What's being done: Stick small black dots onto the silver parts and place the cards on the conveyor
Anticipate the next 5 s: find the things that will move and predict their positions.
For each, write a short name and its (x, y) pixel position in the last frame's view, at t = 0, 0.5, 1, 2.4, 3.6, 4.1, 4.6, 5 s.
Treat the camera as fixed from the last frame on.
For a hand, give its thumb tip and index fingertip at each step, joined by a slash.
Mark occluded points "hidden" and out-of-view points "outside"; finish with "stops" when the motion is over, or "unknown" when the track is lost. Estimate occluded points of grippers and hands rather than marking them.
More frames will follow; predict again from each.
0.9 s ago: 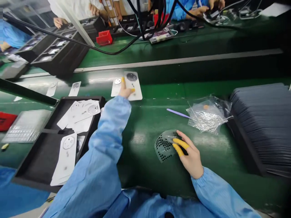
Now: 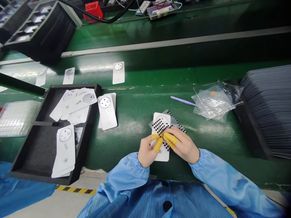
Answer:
clear sheet of black dots: (166, 127) (163, 128) (170, 121) (168, 123) (159, 124) (152, 122) stops
white card with silver disc: (161, 137) (161, 137) (155, 137) (148, 135) (154, 141) (142, 145) (150, 141) (151, 144)
left hand: (165, 141)/(165, 136) (158, 141)/(160, 137) (157, 146)/(152, 131) (161, 137)/(155, 130) (159, 138)/(160, 138) (147, 150)/(139, 136) (161, 153)/(157, 148) (159, 148)/(158, 144)
right hand: (169, 140)/(163, 137) (167, 133)/(163, 130) (163, 138)/(162, 129) (173, 126)/(171, 121) (160, 135)/(157, 134) (159, 139)/(154, 134) (162, 142)/(150, 132) (157, 149)/(150, 131)

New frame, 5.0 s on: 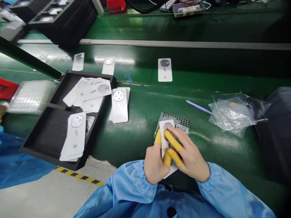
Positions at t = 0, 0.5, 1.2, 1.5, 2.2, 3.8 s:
clear sheet of black dots: (175, 124) (173, 129) (175, 131) (177, 130) (176, 133) (177, 133)
white card with silver disc: (168, 147) (120, 105) stops
left hand: (171, 152)/(170, 147) (118, 108)/(114, 103) (171, 138)/(157, 123) (169, 141)/(164, 131) (161, 138)/(159, 126) unknown
right hand: (170, 153)/(167, 133) (173, 140)/(171, 130) (179, 142)/(175, 136) (175, 139)/(169, 136) (177, 135)/(175, 132) (203, 132)/(207, 127)

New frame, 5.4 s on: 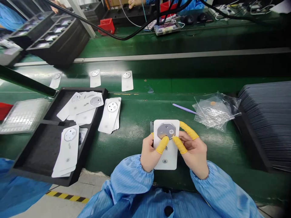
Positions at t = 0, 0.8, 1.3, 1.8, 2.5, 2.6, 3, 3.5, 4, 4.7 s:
clear sheet of black dots: (152, 128) (152, 128) (152, 128) (152, 128) (161, 129) (161, 127) (161, 127) (159, 131) (134, 130) (134, 130)
white card with silver disc: (165, 144) (142, 147) (137, 141) (132, 143) (153, 154) (153, 153) (153, 153) (151, 151) (131, 145) (119, 186)
left hand: (169, 138)/(167, 138) (146, 137)/(143, 142) (138, 134)/(136, 134) (135, 136)/(133, 138) (159, 143)/(161, 138) (159, 143)/(162, 137) (156, 143)/(161, 137) (155, 143)/(155, 133) (126, 134)/(120, 124) (134, 165)/(133, 154)

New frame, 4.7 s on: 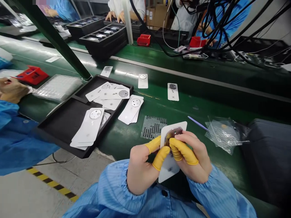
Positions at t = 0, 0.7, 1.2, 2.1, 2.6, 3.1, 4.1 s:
clear sheet of black dots: (154, 128) (154, 128) (154, 128) (154, 128) (154, 128) (154, 128) (176, 138)
white card with silver disc: (172, 151) (172, 147) (165, 141) (137, 136) (134, 109) (131, 110) (131, 110)
white card with silver disc: (173, 91) (173, 91) (173, 91) (173, 91) (184, 94) (180, 95) (159, 150)
left hand: (167, 149)/(168, 140) (167, 157)/(175, 148) (166, 133)/(167, 127) (138, 125)/(141, 125) (132, 102)/(135, 101) (160, 106)/(153, 98) (160, 139)/(158, 140)
right hand: (175, 149)/(175, 138) (172, 165)/(173, 151) (172, 137)/(176, 127) (152, 136)/(154, 129) (184, 90)/(188, 90) (176, 95)/(175, 95) (190, 153)/(189, 148)

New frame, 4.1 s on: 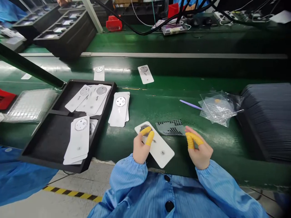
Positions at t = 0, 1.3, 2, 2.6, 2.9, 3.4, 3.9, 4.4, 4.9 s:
clear sheet of black dots: (171, 127) (168, 129) (167, 126) (162, 119) (162, 119) (162, 119) (162, 119) (167, 125) (165, 122)
white card with silver disc: (155, 144) (163, 145) (149, 138) (160, 137) (158, 133) (157, 131) (159, 132) (134, 138) (164, 150)
left hand: (154, 133)/(154, 133) (166, 139)/(166, 137) (151, 138)/(144, 124) (166, 146)/(156, 122) (164, 143)/(149, 118) (163, 142)/(151, 118) (159, 129)/(155, 120) (135, 131)/(127, 123) (165, 139)/(167, 135)
right hand: (187, 138)/(185, 133) (171, 143)/(167, 136) (172, 137)/(169, 133) (175, 143)/(164, 136) (169, 146)/(163, 138) (165, 148)/(162, 129) (168, 138)/(172, 120) (171, 136)/(167, 131) (171, 137)/(167, 133)

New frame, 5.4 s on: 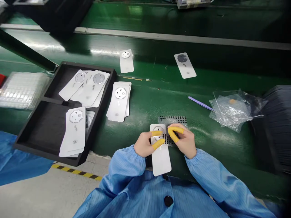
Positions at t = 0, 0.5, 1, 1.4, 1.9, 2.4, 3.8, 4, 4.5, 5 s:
clear sheet of black dots: (172, 129) (174, 123) (174, 123) (174, 123) (174, 123) (174, 123) (174, 123) (174, 123) (177, 124) (178, 130)
white card with silver disc: (160, 150) (167, 147) (172, 145) (171, 140) (171, 144) (168, 148) (118, 101) stops
white card with silver disc: (185, 65) (185, 65) (185, 65) (185, 65) (185, 65) (185, 65) (205, 69) (176, 79) (153, 135) (170, 136)
left hand: (161, 139)/(162, 135) (168, 146)/(168, 135) (169, 155)/(174, 137) (168, 154)/(172, 143) (168, 139)/(168, 128) (165, 132)/(167, 135) (140, 107)/(133, 94) (163, 113)/(144, 95) (159, 133)/(157, 131) (174, 136)/(174, 132)
right hand: (170, 131)/(169, 130) (173, 146)/(168, 137) (176, 155)/(169, 140) (171, 151)/(169, 134) (181, 135)/(188, 120) (174, 139)/(175, 132) (205, 71)/(209, 69) (184, 93)/(185, 86) (180, 138)/(178, 132) (179, 138)/(176, 132)

